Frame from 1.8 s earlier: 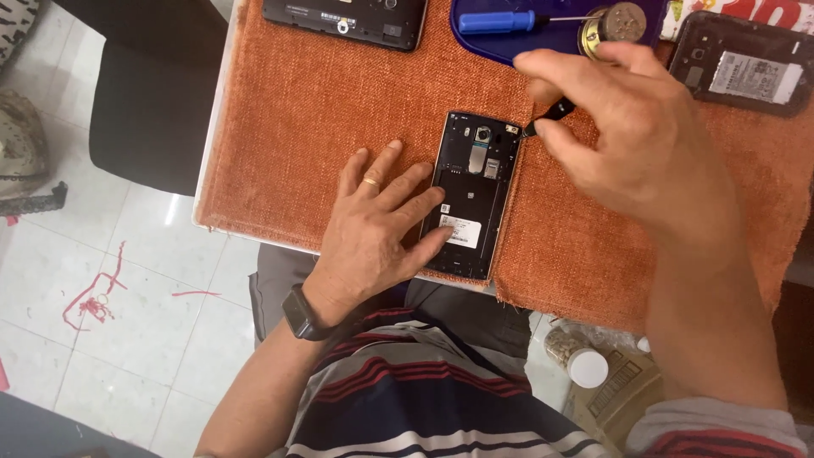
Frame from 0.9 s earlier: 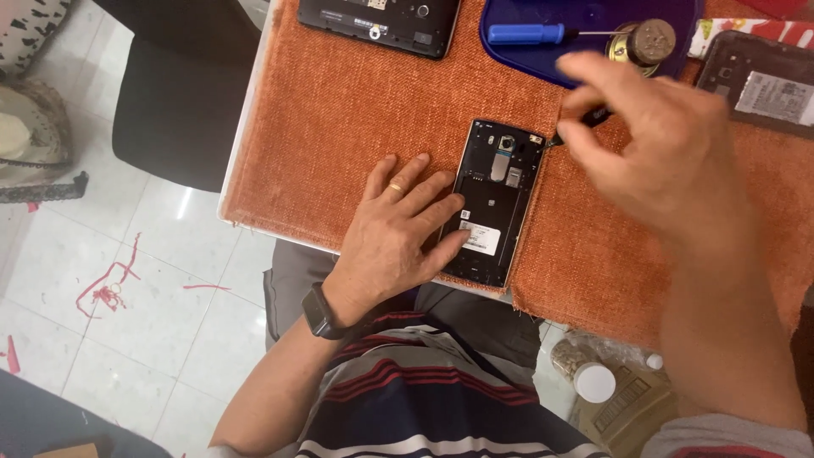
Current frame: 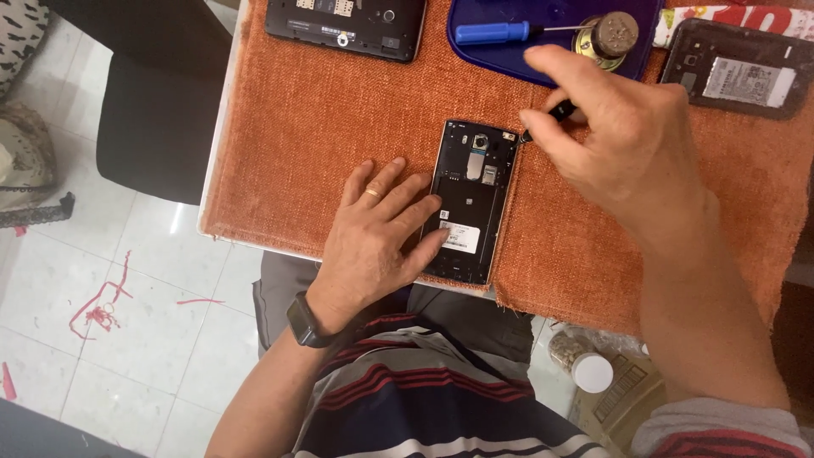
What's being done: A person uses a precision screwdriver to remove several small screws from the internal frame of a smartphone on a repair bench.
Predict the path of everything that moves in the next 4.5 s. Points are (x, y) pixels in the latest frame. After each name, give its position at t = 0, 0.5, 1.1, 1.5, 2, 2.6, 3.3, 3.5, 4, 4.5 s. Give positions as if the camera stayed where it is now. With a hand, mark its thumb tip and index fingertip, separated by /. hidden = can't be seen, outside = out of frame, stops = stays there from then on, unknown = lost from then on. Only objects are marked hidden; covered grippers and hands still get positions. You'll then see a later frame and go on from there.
black precision screwdriver: (560, 112) (557, 114) (550, 117) (554, 113) (562, 111) (555, 113) (549, 121) (556, 115) (550, 117) (545, 123)
right hand: (526, 102)/(535, 55) (525, 106)/(530, 53) (538, 110)/(517, 67) (533, 111)/(520, 62) (527, 109)/(536, 58) (524, 98)/(527, 62) (539, 116)/(511, 73) (526, 103)/(530, 56) (528, 101)/(520, 61) (532, 112)/(507, 75)

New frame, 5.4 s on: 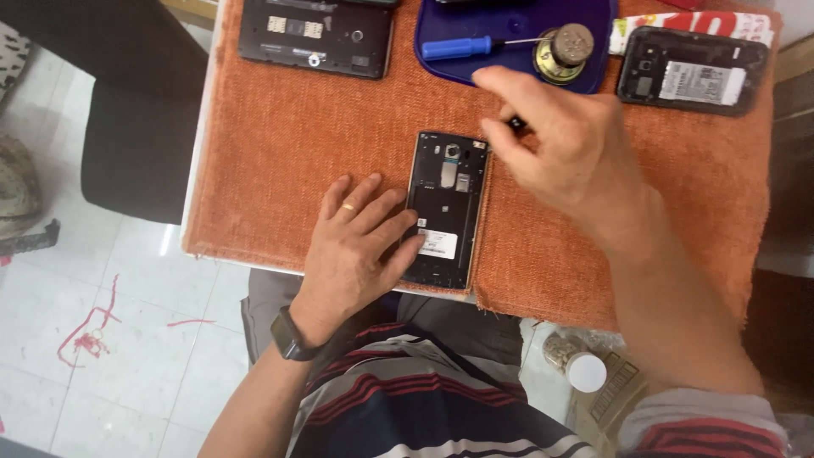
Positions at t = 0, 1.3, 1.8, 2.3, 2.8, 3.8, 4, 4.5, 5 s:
right hand: (490, 105)/(482, 77) (491, 113)/(490, 68) (487, 112)/(492, 79) (486, 110)/(492, 85) (482, 111)/(487, 84) (484, 125)/(478, 83) (488, 111)/(478, 84) (498, 121)/(470, 92) (497, 125)/(467, 95)

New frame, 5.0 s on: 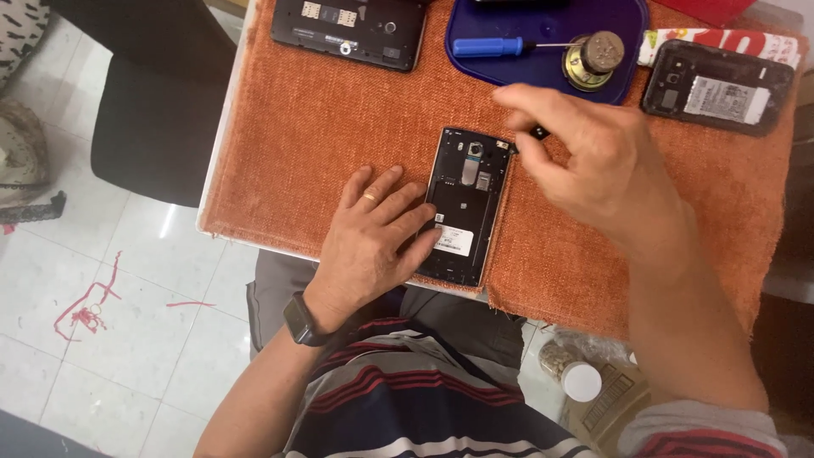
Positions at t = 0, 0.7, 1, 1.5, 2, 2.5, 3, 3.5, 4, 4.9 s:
black precision screwdriver: (538, 132) (546, 127) (543, 129) (532, 138) (544, 130) (547, 124) (774, 38) (726, 40) (734, 42) (507, 152)
right hand: (526, 126)/(501, 93) (528, 121)/(514, 87) (525, 116)/(510, 90) (520, 134)/(492, 98) (530, 122)/(511, 91) (517, 121)/(522, 81) (751, 20)/outside (708, 30)/outside (723, 25)/outside (491, 141)/(510, 97)

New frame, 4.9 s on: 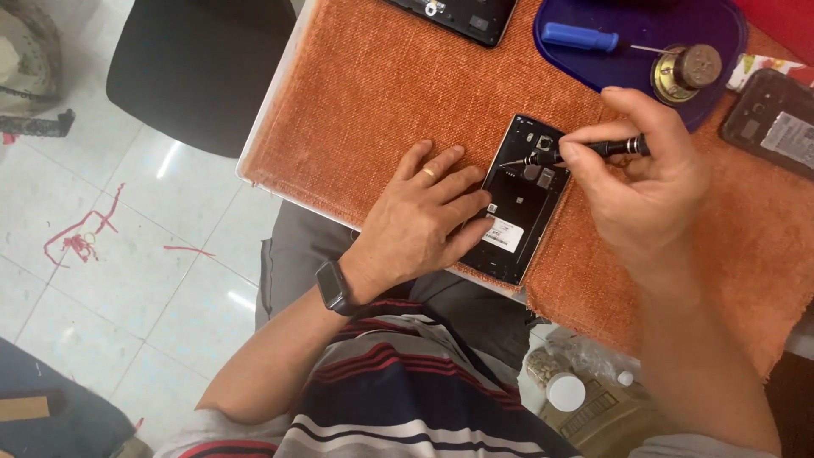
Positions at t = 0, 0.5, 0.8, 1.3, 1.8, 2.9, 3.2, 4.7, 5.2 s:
black precision screwdriver: (585, 151) (579, 154) (573, 157) (574, 158) (575, 158) (554, 145) (540, 140) (536, 141) hidden
left hand: (494, 222)/(486, 199) (493, 221)/(485, 200) (493, 220)/(487, 197) (500, 220)/(499, 160) (500, 214)/(498, 158) (498, 217)/(484, 164) (497, 216)/(483, 170) (499, 221)/(484, 174) (497, 214)/(480, 182)
right hand: (568, 137)/(606, 93) (563, 136)/(595, 97) (562, 139)/(589, 105) (557, 141)/(590, 107) (556, 143)/(589, 107) (535, 143)/(534, 97) (523, 134)/(507, 96) (521, 146)/(501, 101) (502, 135)/(528, 155)

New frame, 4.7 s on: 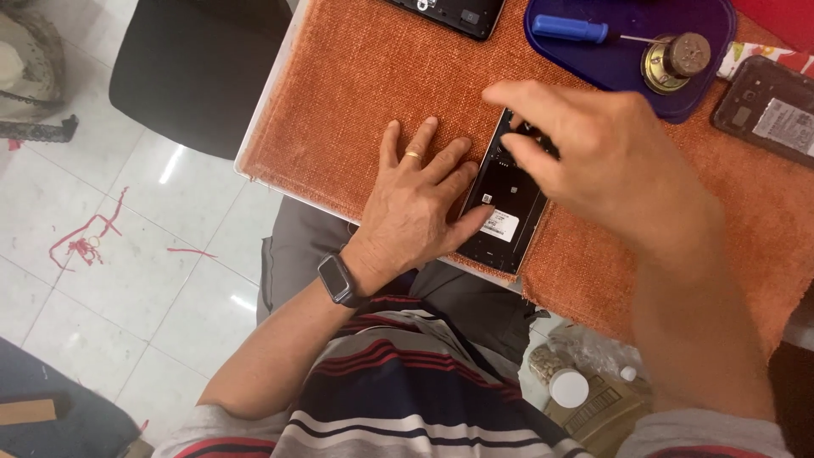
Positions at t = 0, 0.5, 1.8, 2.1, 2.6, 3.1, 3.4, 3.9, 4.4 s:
black precision screwdriver: (525, 130) hidden (519, 140) (518, 132) (516, 139) hidden hidden hidden (509, 144)
right hand: (510, 136)/(489, 91) (492, 125)/(517, 143) (499, 132)/(473, 109) (495, 126)/(490, 109) (500, 133)/(472, 105) (502, 141)/(468, 111) (485, 132)/(469, 124) (497, 141)/(458, 118) (501, 143)/(453, 106)

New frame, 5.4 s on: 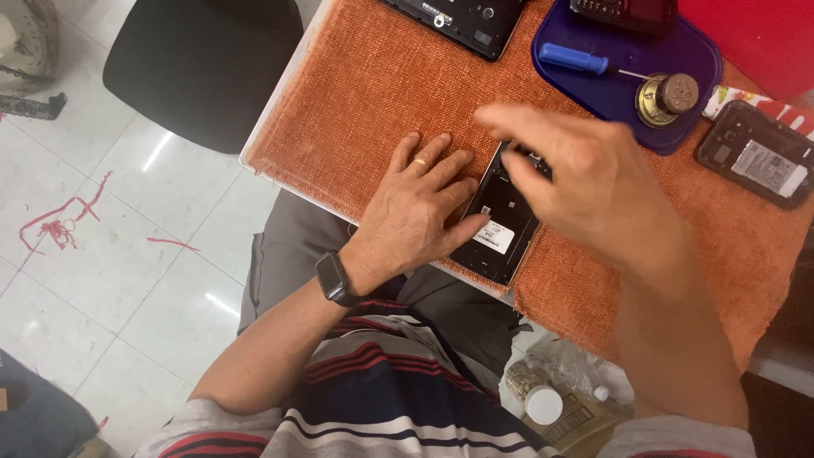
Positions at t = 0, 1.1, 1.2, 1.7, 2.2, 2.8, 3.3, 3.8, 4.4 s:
right hand: (510, 151)/(478, 112) (510, 159)/(477, 115) (503, 137)/(505, 99) (505, 156)/(478, 118) (512, 156)/(476, 118) (516, 158)/(482, 122) (519, 148)/(488, 108) (521, 141)/(502, 96) (517, 151)/(480, 117)

